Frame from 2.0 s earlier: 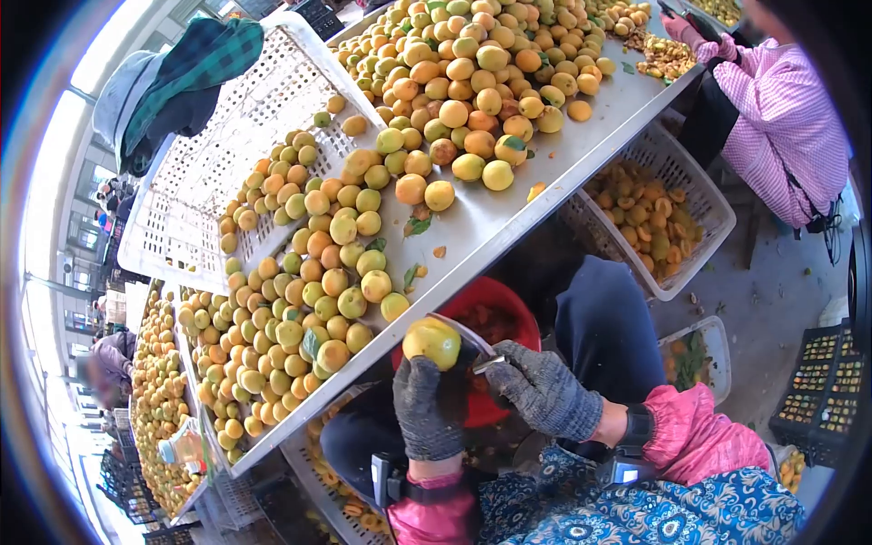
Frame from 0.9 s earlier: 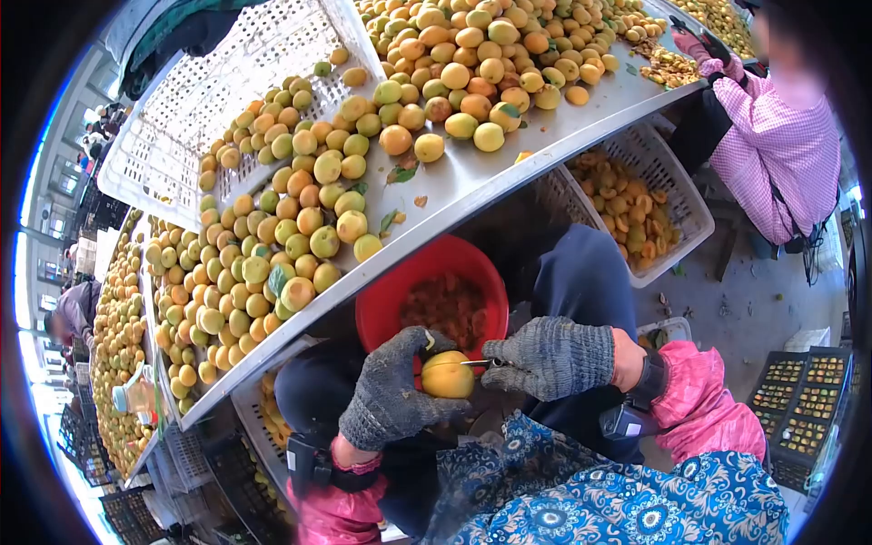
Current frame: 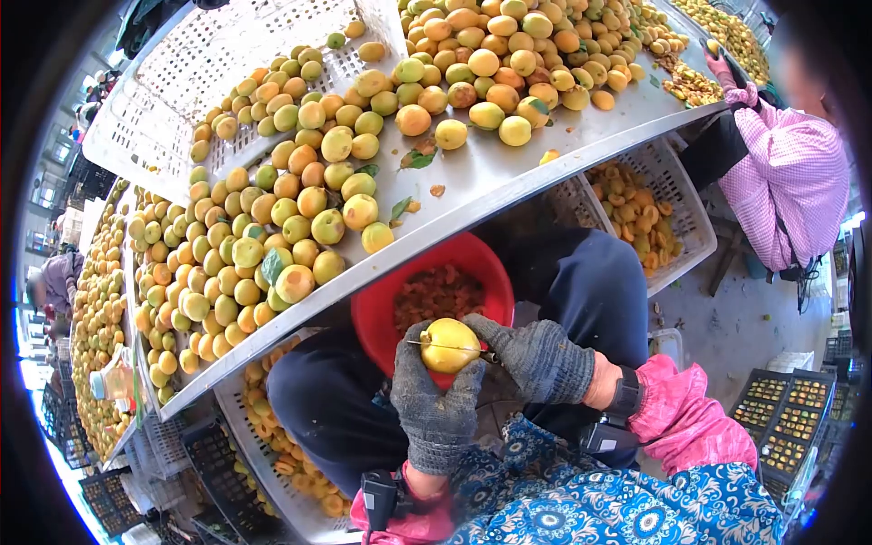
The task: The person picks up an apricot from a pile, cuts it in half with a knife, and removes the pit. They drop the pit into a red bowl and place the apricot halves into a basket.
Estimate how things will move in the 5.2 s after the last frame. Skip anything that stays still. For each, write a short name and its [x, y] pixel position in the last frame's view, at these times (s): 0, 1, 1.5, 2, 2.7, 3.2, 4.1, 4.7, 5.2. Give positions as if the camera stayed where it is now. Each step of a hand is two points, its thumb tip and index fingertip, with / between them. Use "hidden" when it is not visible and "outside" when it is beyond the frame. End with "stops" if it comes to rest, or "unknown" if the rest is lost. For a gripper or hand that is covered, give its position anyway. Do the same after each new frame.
curved knife with red handle: [488, 354] [491, 386] [464, 370] [476, 290] [273, 355] [388, 379] [430, 386] [443, 397] [433, 360]
yellow-green apricot: [448, 346] [457, 388] [440, 361] [441, 365] [425, 419] [443, 433] [472, 424] [480, 432] [486, 428]
yellow apricot half: hidden hidden hidden [441, 312] [224, 450] hidden hidden hidden hidden
left hand: [477, 361]/[432, 329] [424, 366]/[462, 369] [413, 349]/[425, 344] [417, 342]/[437, 330] [361, 395]/[410, 372] [402, 404]/[431, 373] [449, 397]/[472, 371] [447, 396]/[474, 378] [473, 407]/[484, 388]
right hand: [483, 370]/[468, 316] [476, 427]/[450, 357] [444, 386]/[440, 334] [455, 289]/[451, 323] [265, 429]/[251, 393] [347, 415]/[358, 416] [414, 425]/[414, 418] [426, 435]/[429, 420] [414, 400]/[418, 402]

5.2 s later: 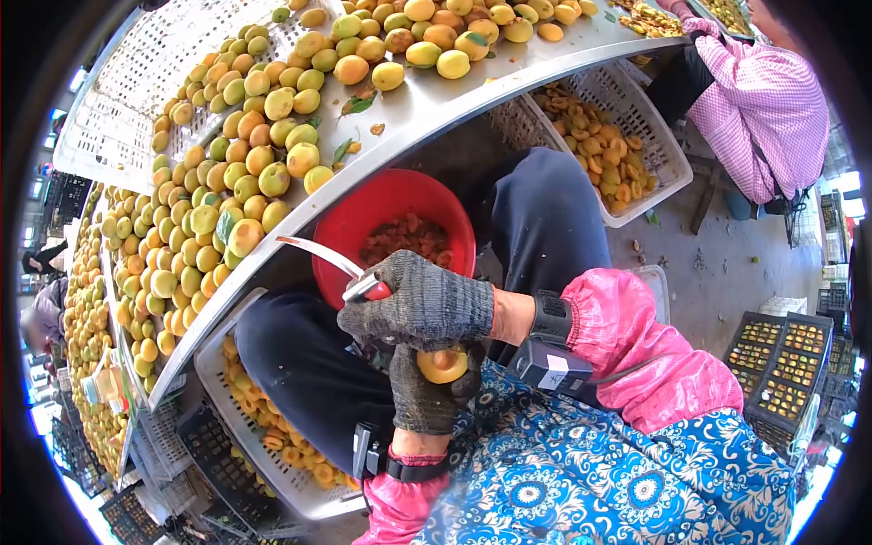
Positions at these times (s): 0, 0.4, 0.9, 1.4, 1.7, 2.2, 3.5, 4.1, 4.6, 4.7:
curved knife with red handle: [365, 282] [375, 263] [411, 236] [436, 222] [459, 191] [418, 289] [442, 176] [420, 178] [421, 237] [423, 239]
yellow-green apricot: [441, 362] [441, 359] [444, 351] [426, 329] [428, 324] [393, 326] hidden hidden hidden hidden
orange apricot: [350, 69] [350, 69] [350, 69] [350, 69] [350, 69] [350, 69] [353, 68] [337, 153] [369, 239] [372, 244]
left hand: [424, 339]/[436, 318] [411, 332]/[430, 311] [463, 335]/[431, 316] [393, 301]/[414, 296] [376, 295]/[421, 285] [349, 309]/[382, 282] [361, 58]/[339, 50] [325, 131]/[347, 137] [330, 241]/[362, 214] [335, 247]/[360, 217]
right hand: [346, 326]/[356, 330] [349, 299]/[360, 309] [391, 243]/[383, 258] [404, 219]/[399, 245] [425, 178]/[409, 204] [397, 320]/[399, 298] [412, 189]/[417, 193] [401, 194]/[398, 184] [404, 259]/[397, 237] [408, 273]/[392, 251]

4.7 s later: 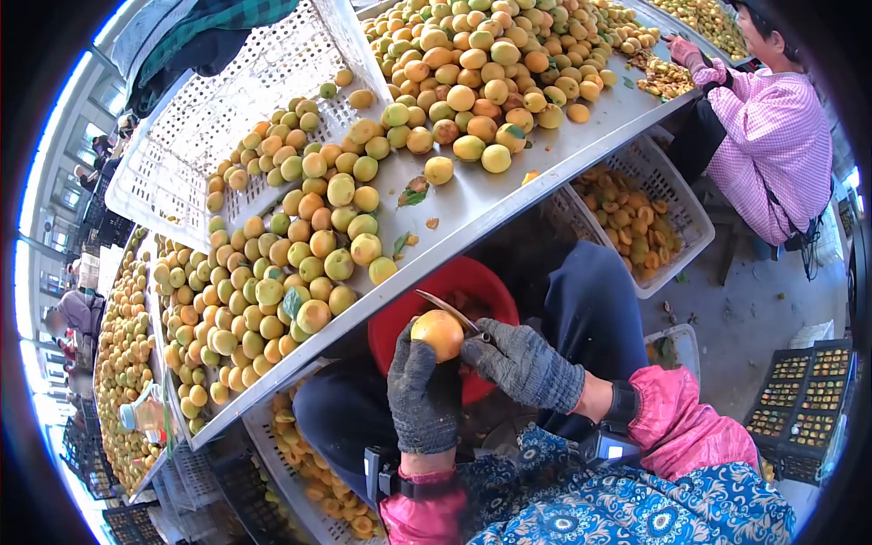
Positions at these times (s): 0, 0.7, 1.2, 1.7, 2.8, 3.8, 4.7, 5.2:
curved knife with red handle: [482, 337] [498, 368] [510, 377] [519, 375] [511, 385] [491, 392] [483, 405] [459, 371]
orange apricot: [436, 335] [451, 349] [472, 368] [471, 381] [468, 378] [454, 382] [455, 400] [440, 371]
left hand: [412, 344]/[428, 315] [432, 365]/[460, 328] [493, 392]/[459, 347] [490, 404]/[464, 353] [474, 396]/[467, 355] [474, 389]/[442, 360] [437, 392]/[456, 384] [408, 367]/[441, 372]
right hand: [470, 365]/[456, 345] [482, 387]/[482, 340] [498, 393]/[480, 368] [515, 395]/[510, 384] [498, 404]/[490, 379] [485, 407]/[486, 377] [469, 437]/[447, 380] [439, 386]/[435, 358]

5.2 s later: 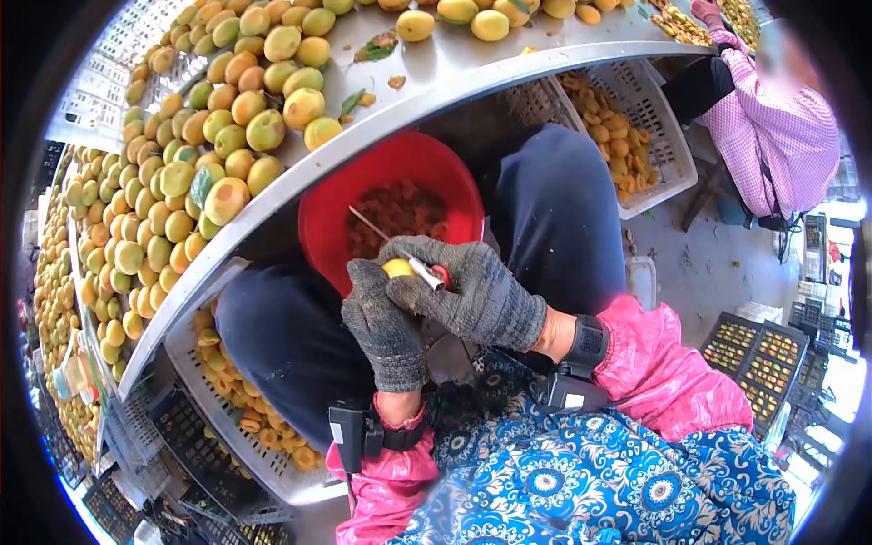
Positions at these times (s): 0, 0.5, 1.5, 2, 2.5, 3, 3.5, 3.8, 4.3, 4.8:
curved knife with red handle: [428, 274] [411, 248] [431, 305] [400, 277] [427, 198] [443, 195] [233, 321] [355, 219] [405, 163] [451, 132]
orange apricot: [399, 272] [380, 258] [403, 295] [379, 274] [383, 277] [381, 319] [377, 371] [393, 375] [432, 335] [411, 295]
left hand: [353, 267]/[399, 275] [341, 256]/[378, 257] [364, 266]/[408, 270] [370, 275]/[370, 262] [405, 268]/[339, 249] [309, 306]/[386, 281] [305, 346]/[370, 318] [340, 330]/[400, 326] [469, 319]/[431, 281] [406, 240]/[416, 246]
right hand: [399, 296]/[392, 255] [370, 270]/[367, 255] [412, 334]/[404, 272] [371, 294]/[371, 261] [396, 223]/[379, 235] [417, 189]/[387, 240] [177, 383]/[196, 359] [278, 250]/[293, 301] [357, 174]/[360, 228] [409, 120]/[393, 154]

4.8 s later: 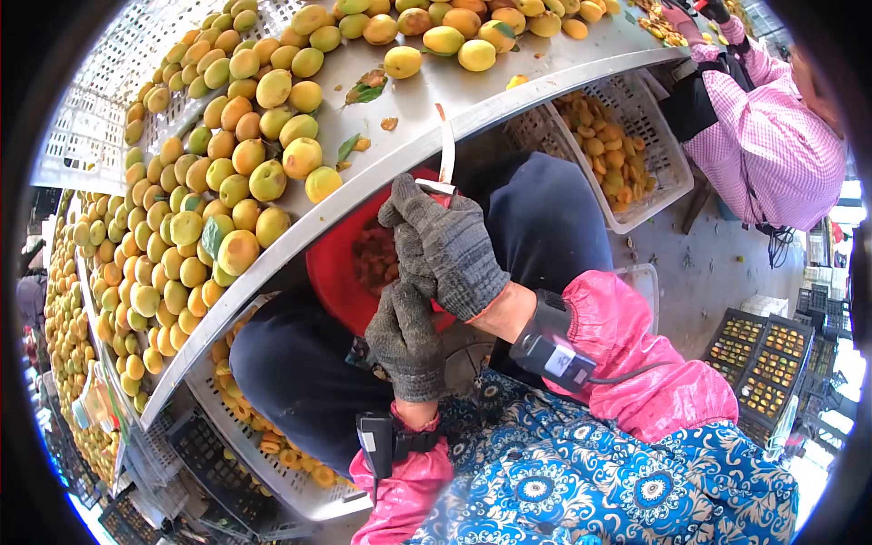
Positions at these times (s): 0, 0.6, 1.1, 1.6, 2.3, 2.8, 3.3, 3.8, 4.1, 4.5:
curved knife with red handle: [441, 188] [462, 177] [405, 282] [426, 276] [404, 278] [412, 217] [440, 172] [431, 172] [397, 234] [437, 302]
orange apricot: [416, 336] [393, 296] [364, 294] [354, 291] [256, 423] hidden hidden hidden hidden hidden
yellow apricot: hidden [309, 18] [309, 18] [309, 18] [309, 18] [309, 18] [309, 19] [262, 70] [320, 198] [361, 293]
left hand: [407, 288]/[418, 290] [345, 277]/[386, 269] [326, 284]/[353, 261] [344, 300]/[350, 271] [219, 439]/[227, 383] [163, 250]/[151, 230] [300, 47]/[297, 29] [262, 96]/[259, 60] [315, 235]/[308, 178] [330, 316]/[361, 258]
right hand: [402, 179]/[390, 213] [409, 178]/[392, 213] [386, 307]/[389, 276] [389, 322]/[384, 303] [376, 316]/[384, 314] [403, 250]/[403, 231] [439, 189]/[423, 170] [426, 191]/[417, 177] [392, 259]/[384, 240] [436, 338]/[419, 307]

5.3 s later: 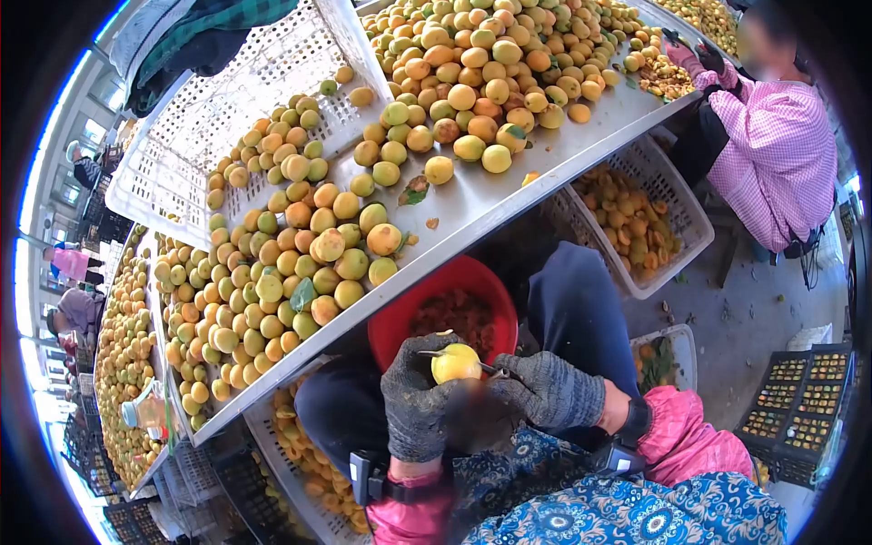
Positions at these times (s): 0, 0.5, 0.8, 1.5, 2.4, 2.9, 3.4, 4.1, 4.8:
curved knife with red handle: [495, 371] [484, 360] [485, 369] [479, 385] [460, 409] [437, 363] [477, 342] [503, 347] [491, 324]
yellow apricot: [456, 365] [443, 357] [441, 359] [445, 376] [451, 397] [436, 363] [432, 395] [456, 425] [489, 431]
left hand: [459, 380]/[442, 340] [463, 383]/[444, 333] [450, 371]/[455, 358] [471, 380]/[440, 358] [418, 373]/[454, 380] [412, 366]/[432, 355] [394, 393]/[442, 367] [486, 435]/[448, 399] [507, 439]/[489, 411]
right hand: [506, 401]/[481, 386] [483, 382]/[492, 363] [479, 389]/[482, 365] [477, 401]/[478, 370] [448, 429]/[440, 379] [417, 389]/[418, 360] [455, 374]/[448, 359] [472, 378]/[472, 385] [466, 349]/[463, 366]

